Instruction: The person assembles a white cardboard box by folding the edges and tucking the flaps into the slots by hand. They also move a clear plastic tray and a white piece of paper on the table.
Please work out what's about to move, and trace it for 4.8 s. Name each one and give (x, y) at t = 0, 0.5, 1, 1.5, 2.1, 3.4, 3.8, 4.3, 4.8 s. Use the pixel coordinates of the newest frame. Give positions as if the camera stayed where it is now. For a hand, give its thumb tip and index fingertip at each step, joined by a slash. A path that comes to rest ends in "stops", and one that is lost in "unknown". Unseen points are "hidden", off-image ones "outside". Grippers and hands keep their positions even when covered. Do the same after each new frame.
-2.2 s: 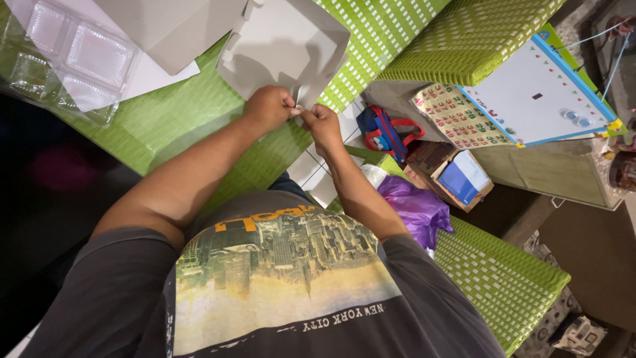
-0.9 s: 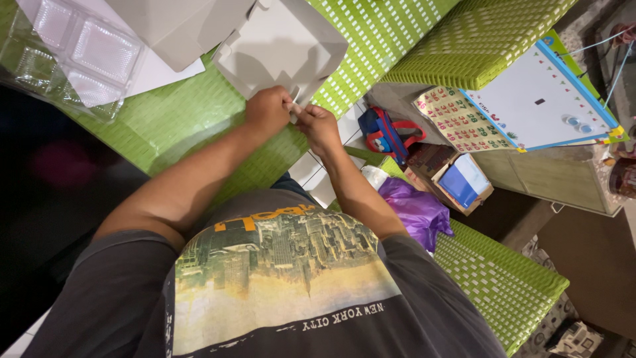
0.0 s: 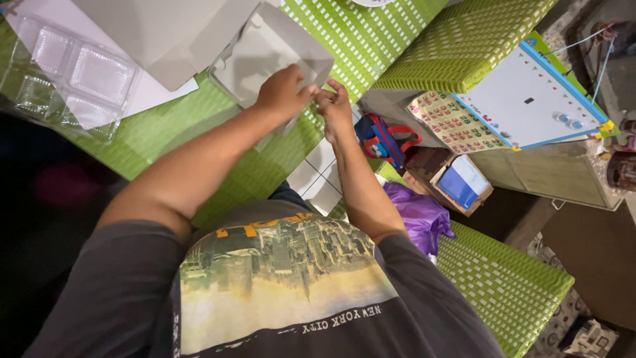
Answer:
white folded cardboard box: (268, 62) (260, 63) (259, 87) (256, 97) (256, 102) (253, 105) (254, 110) stops
left hand: (312, 89)/(299, 79) (311, 75)/(313, 69) (298, 83)/(301, 78) (288, 87)/(294, 84) (297, 93)/(297, 87) (300, 97)/(298, 91) (299, 94)/(295, 89) (293, 95)/(291, 91) (292, 97)/(290, 95)
right hand: (316, 95)/(328, 81) (312, 93)/(312, 92) (317, 89)/(314, 91) (312, 90)/(307, 92) (306, 88)/(302, 91) (303, 92)/(302, 93) (300, 96)/(301, 95) (300, 96)/(304, 102) (298, 95)/(304, 105)

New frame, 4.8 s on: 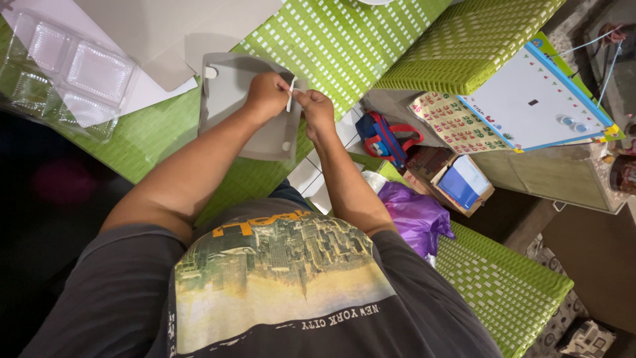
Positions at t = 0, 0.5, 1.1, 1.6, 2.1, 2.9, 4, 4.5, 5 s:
white folded cardboard box: (248, 106) (246, 105) (252, 118) (242, 106) (227, 106) (224, 106) (228, 94) stops
left hand: (289, 92)/(287, 91) (290, 91)/(287, 88) (294, 94)/(290, 89) (291, 97)/(288, 86) (281, 122)/(286, 101) (272, 133)/(264, 110) (233, 154)/(234, 154) stops
right hand: (296, 90)/(301, 100) (302, 93)/(300, 96) (295, 92)/(297, 95) (298, 95)/(297, 95) (290, 107)/(288, 109) (292, 123)/(284, 122) (252, 152)/(246, 148) (250, 149)/(247, 151) (251, 155)/(239, 150)

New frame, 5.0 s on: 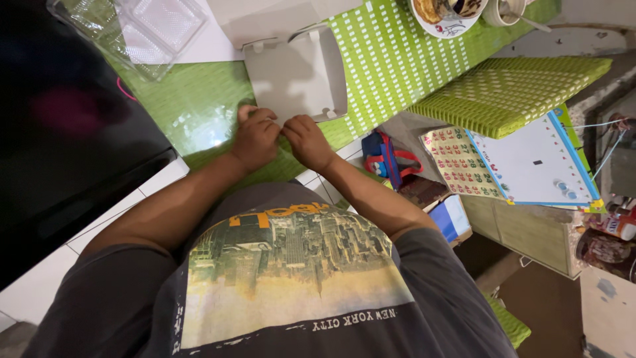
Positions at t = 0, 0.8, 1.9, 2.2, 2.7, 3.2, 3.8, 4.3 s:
white folded cardboard box: (294, 78) (304, 100) (303, 109) (302, 109) (299, 114) (305, 108) (316, 77) (316, 77)
clear plastic compartment tray: (131, 25) (131, 25) (131, 25) (131, 25) (131, 25) (131, 25) (131, 25) (163, 1)
clear plastic compartment tray: (131, 27) (131, 27) (131, 27) (131, 27) (131, 27) (131, 27) (131, 27) (163, 4)
left hand: (274, 133)/(276, 134) (268, 60)/(268, 63) (300, 63)/(304, 62) (303, 63)/(308, 62) (266, 77)/(265, 67) (261, 75)/(266, 75) (226, 86)/(222, 87) (164, 59)/(161, 51)
right hand: (291, 139)/(282, 131) (316, 106)/(311, 101) (318, 61)/(317, 56) (319, 65)/(316, 63) (324, 73)/(326, 72) (326, 60)/(326, 59) (231, 49)/(222, 38) (191, 54)/(188, 52)

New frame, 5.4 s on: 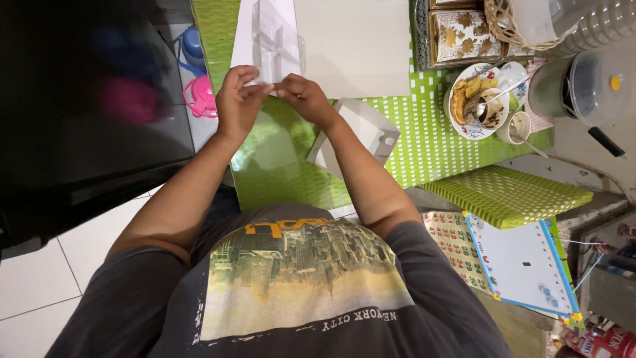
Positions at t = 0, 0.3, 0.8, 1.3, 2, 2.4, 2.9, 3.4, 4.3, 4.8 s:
clear plastic compartment tray: (276, 50) (277, 48) (277, 51) (278, 51) (281, 48) (290, 54) (293, 56) (294, 55) (297, 59) (301, 55)
clear plastic compartment tray: (274, 50) (275, 48) (275, 51) (276, 51) (278, 48) (288, 54) (291, 56) (292, 55) stops
left hand: (268, 88)/(253, 70) (269, 88)/(254, 70) (271, 86)/(261, 71) (270, 86)/(260, 71) (267, 83)/(265, 76) (275, 84)/(275, 72) (277, 86)/(277, 75) (284, 91)/(278, 78) (284, 100)/(288, 89) (281, 102)/(284, 91)
right hand: (278, 94)/(273, 91) (279, 92)/(273, 94) (282, 86)/(273, 94) (282, 85)/(274, 95) (279, 84)/(274, 80) (285, 83)/(274, 84) (285, 89)/(275, 86) (289, 88)/(278, 87) (295, 92)/(284, 92) (288, 93)/(285, 93)

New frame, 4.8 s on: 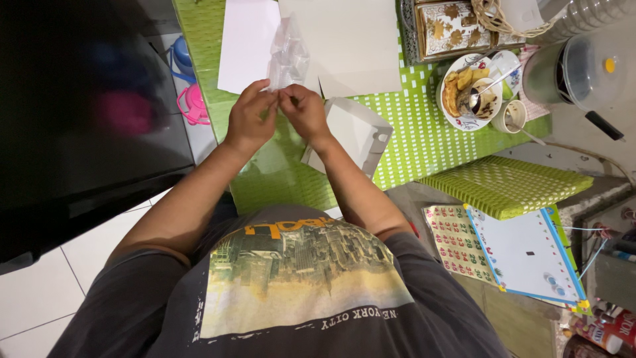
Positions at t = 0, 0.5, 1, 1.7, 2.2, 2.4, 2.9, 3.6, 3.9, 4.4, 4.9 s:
white folded cardboard box: (350, 137) (350, 137) (350, 137) (350, 137) (350, 137) (350, 137) (350, 137) (371, 135) (375, 135) (398, 144) (396, 168)
clear plastic compartment tray: (290, 58) (303, 62) (346, 68) (355, 131) (355, 136) (354, 130) (356, 131) (360, 137) (361, 136) (371, 143) (361, 162)
clear plastic compartment tray: (287, 58) (275, 62) (263, 62) stops
left hand: (274, 106)/(276, 95) (246, 88)/(243, 86) (234, 87)/(231, 92) (371, 221)/(387, 208) (334, 341)/(413, 335) (330, 337)/(411, 343) (369, 184)/(398, 191) (329, 150)/(325, 120) (322, 146)/(325, 117) (332, 152)/(336, 122) (341, 153)/(334, 121)
right hand: (281, 96)/(278, 96) (305, 84)/(300, 90) (402, 80)/(389, 84) (342, 174)/(347, 177) (335, 161)/(340, 168) (325, 151)/(334, 156) (324, 156)/(334, 125) (337, 164)/(342, 121) (337, 160)/(347, 119) (408, 136)/(421, 116) (400, 146)/(400, 135)

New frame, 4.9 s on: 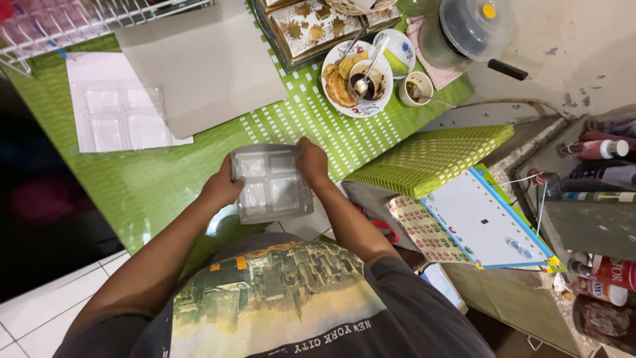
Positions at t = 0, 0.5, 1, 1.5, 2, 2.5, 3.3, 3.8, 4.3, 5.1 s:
white folded cardboard box: (271, 183) (273, 166) outside outside outside outside hidden hidden hidden hidden
clear plastic compartment tray: (269, 184) (270, 168) (351, 17) hidden hidden hidden hidden hidden hidden hidden
flat cardboard box blank: (204, 68) (204, 68) (204, 68) (204, 68) (204, 68) (219, 61) (265, 90) (253, 135) (249, 137) (241, 135)
left hand: (240, 183)/(226, 154) (235, 167)/(223, 135) (262, 107)/(269, 85) outside/(314, 349) outside/(278, 338) (119, 160)/(129, 149) (221, 190)/(210, 163) (241, 192)/(245, 187) (238, 181)/(233, 186) (231, 198)/(236, 188)
right hand: (303, 155)/(300, 145) (300, 156)/(315, 133) (394, 42)/(398, 33) outside (269, 79)/(271, 76) (251, 96)/(247, 104) (297, 124)/(300, 127) (288, 178)/(299, 172) (270, 181)/(281, 180) (267, 181)/(267, 187)

